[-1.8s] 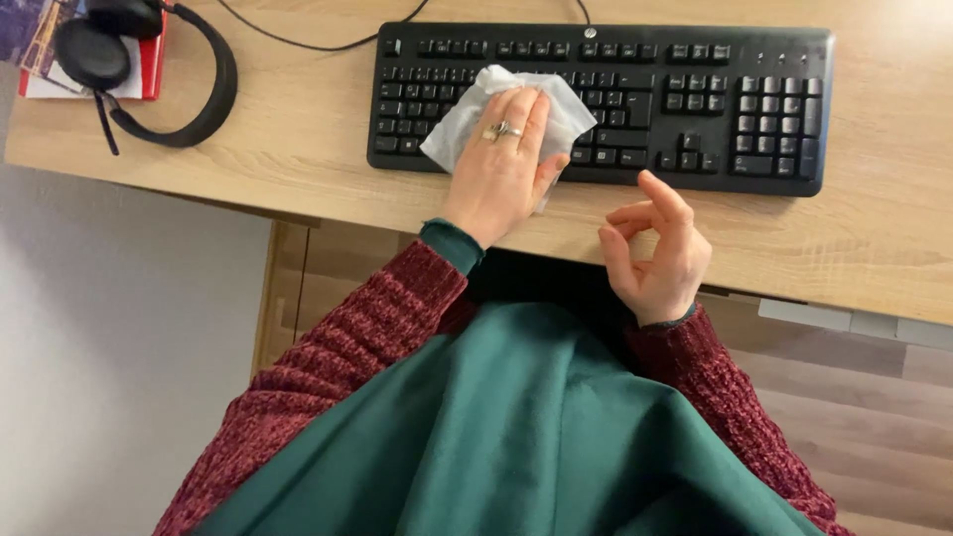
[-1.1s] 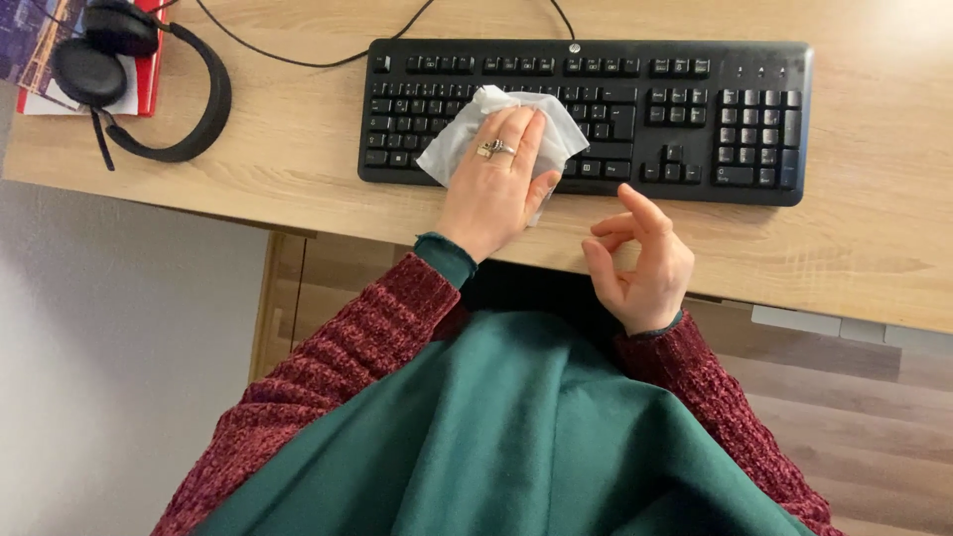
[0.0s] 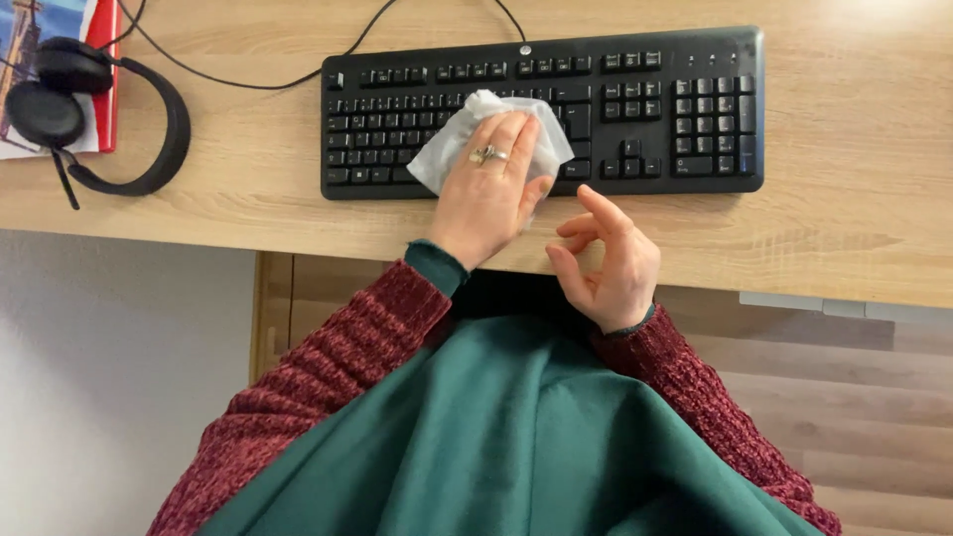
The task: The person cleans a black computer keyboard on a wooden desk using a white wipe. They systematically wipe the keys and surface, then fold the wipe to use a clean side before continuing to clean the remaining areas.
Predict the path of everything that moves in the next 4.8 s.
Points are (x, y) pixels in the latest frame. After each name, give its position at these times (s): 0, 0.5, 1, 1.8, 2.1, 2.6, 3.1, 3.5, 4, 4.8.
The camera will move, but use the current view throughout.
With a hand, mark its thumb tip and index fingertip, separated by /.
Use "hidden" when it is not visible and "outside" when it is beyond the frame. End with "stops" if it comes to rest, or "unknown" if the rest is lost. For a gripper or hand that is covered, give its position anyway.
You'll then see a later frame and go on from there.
white wipe: (490, 143) (512, 136) (538, 139) (505, 154) (501, 156) (493, 157) (488, 158) (477, 156) (467, 155) (451, 156)
left hand: (552, 178)/(535, 120) (577, 174)/(562, 116) (604, 196)/(600, 132) (578, 211)/(549, 138) (577, 216)/(545, 141) (569, 211)/(533, 141) (563, 194)/(528, 133) (548, 189)/(515, 134) (539, 183)/(507, 134) (515, 187)/(489, 139)

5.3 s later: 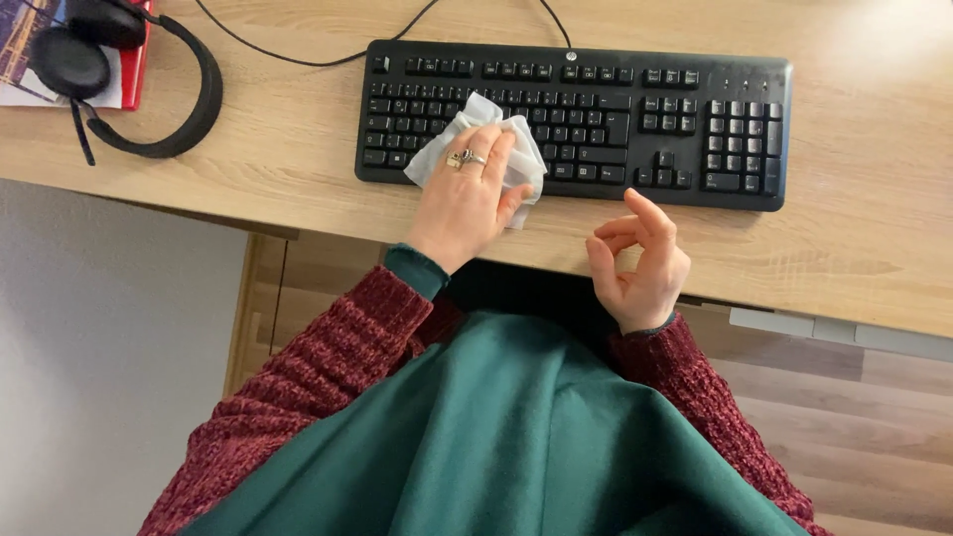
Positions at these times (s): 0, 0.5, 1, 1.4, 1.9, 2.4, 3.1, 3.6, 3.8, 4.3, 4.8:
white wipe: (478, 149) (474, 145) (458, 146) (446, 146) (424, 146) (421, 147) (428, 142) (430, 135) (429, 138) (430, 153) (435, 166)
left hand: (533, 189)/(509, 136) (536, 179)/(509, 124) (511, 181)/(487, 129) (499, 178)/(471, 126) (476, 172)/(454, 127) (475, 173)/(463, 134) (490, 181)/(475, 135) (493, 174)/(481, 127) (491, 184)/(477, 130) (494, 218)/(479, 145) (497, 233)/(485, 162)

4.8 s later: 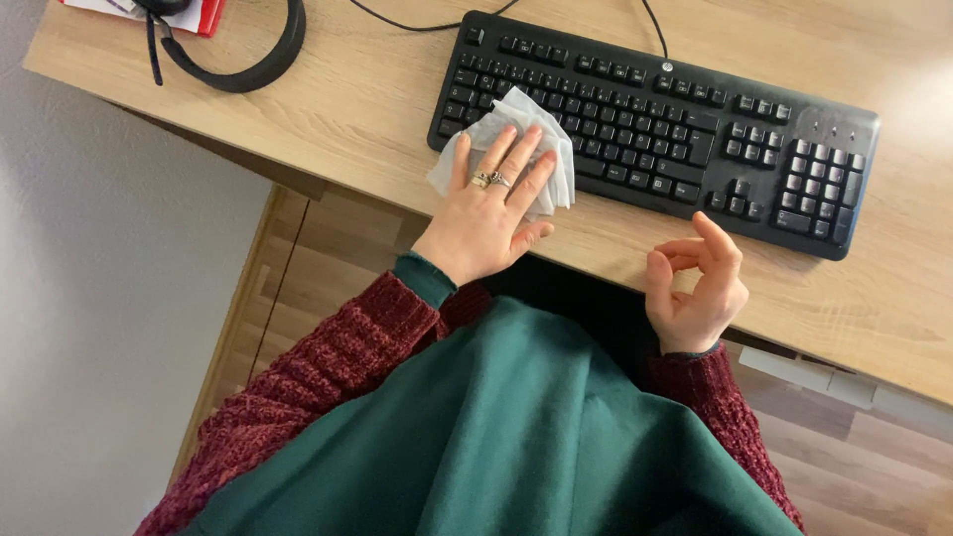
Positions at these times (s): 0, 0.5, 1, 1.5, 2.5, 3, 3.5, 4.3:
white wipe: (506, 150) (521, 161) (580, 193) (512, 189) (611, 211) (481, 91) (479, 99) (493, 71)
left hand: (553, 230)/(557, 156) (574, 244)/(567, 160) (578, 245)/(601, 175) (460, 171)/(504, 147) (566, 273)/(586, 255) (480, 168)/(436, 64) (476, 162)/(442, 76) (473, 162)/(440, 76)
right hand: (653, 251)/(698, 216) (650, 251)/(695, 216) (655, 253)/(698, 215) (593, 219)/(570, 203) (639, 183)/(634, 164) (483, 85)/(480, 89) (496, 88)/(480, 98) (494, 69)/(495, 70)

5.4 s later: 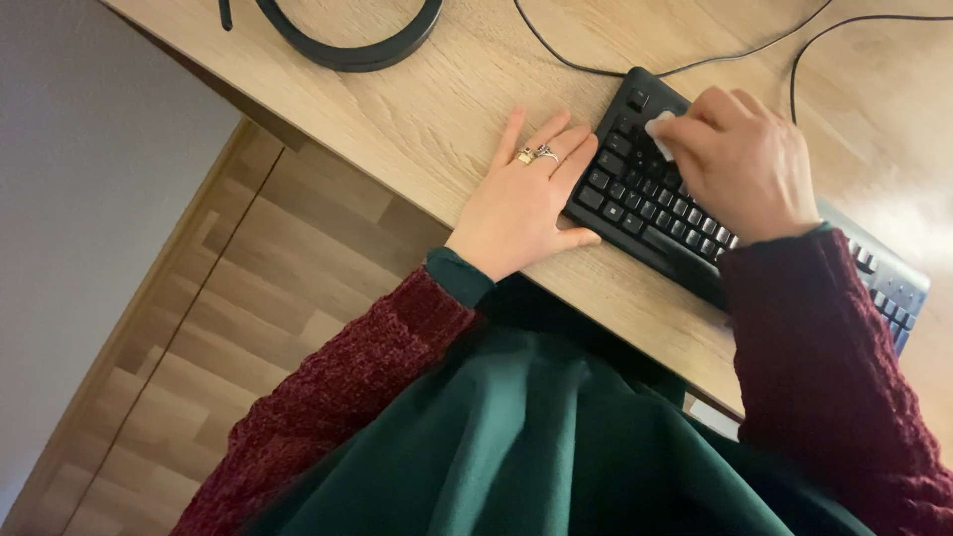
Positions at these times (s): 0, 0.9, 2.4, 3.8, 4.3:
white wipe: (661, 132) (606, 173) (610, 225) (630, 174) (619, 217)
right hand: (659, 130)/(662, 133) (632, 182)/(608, 168) (640, 238)/(606, 227) (653, 194)/(630, 171) (628, 243)/(618, 210)

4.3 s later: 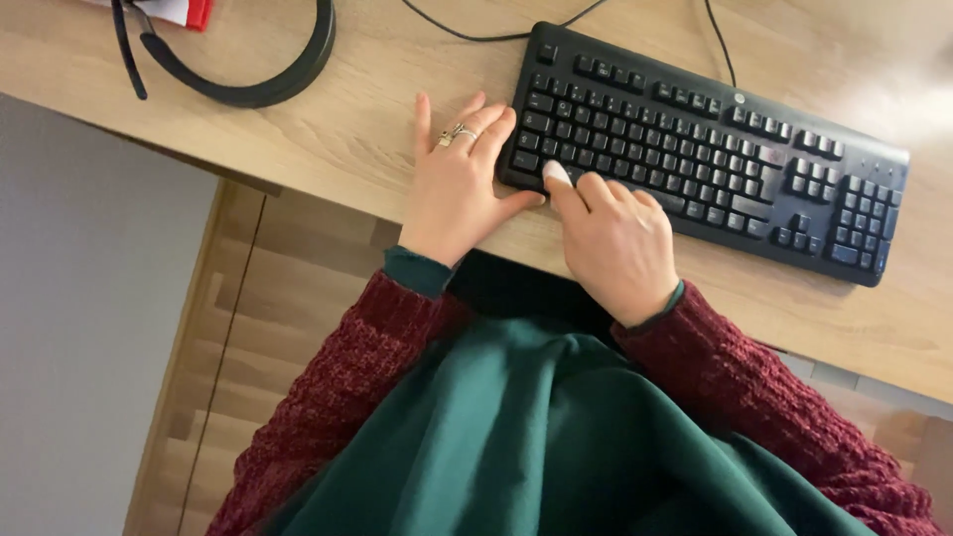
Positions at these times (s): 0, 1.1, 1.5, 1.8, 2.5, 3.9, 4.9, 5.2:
white wipe: (555, 174) (544, 178) (580, 191) (695, 225) (843, 261) (825, 268) (824, 237) (828, 236)
left hand: (540, 195)/(510, 114) (507, 187)/(507, 113) (499, 185)/(500, 115) (510, 184)/(498, 112) (505, 174)/(497, 116) (510, 186)/(497, 122) stops
right hand: (571, 196)/(552, 168) (555, 194)/(540, 192) (590, 209)/(578, 206) (709, 244)/(698, 233) (847, 263)/(838, 268) (793, 280)/(820, 244) (811, 257)/(806, 208) (819, 257)/(815, 212)

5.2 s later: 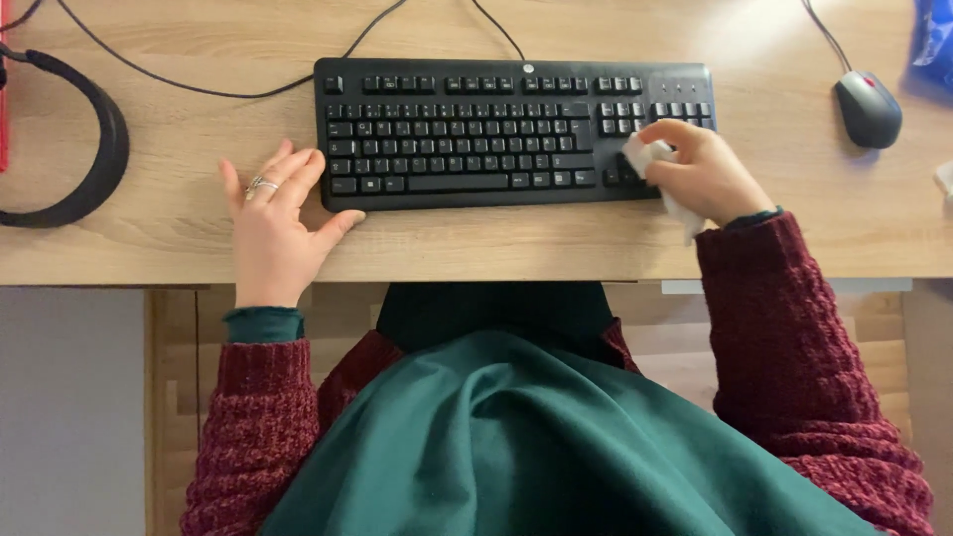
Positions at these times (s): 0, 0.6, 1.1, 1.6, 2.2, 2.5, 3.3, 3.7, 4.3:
white wipe: (651, 162) (656, 163) (618, 179) (609, 142) (603, 175) (600, 203) (606, 175) (626, 196) (616, 174)
right hand: (649, 183)/(634, 145) (675, 179)/(640, 141) (631, 203)/(616, 159) (611, 149)/(587, 100) (604, 206)/(587, 154) (607, 242)/(599, 174) (619, 220)/(603, 156) (640, 239)/(629, 173) (646, 227)/(619, 155)

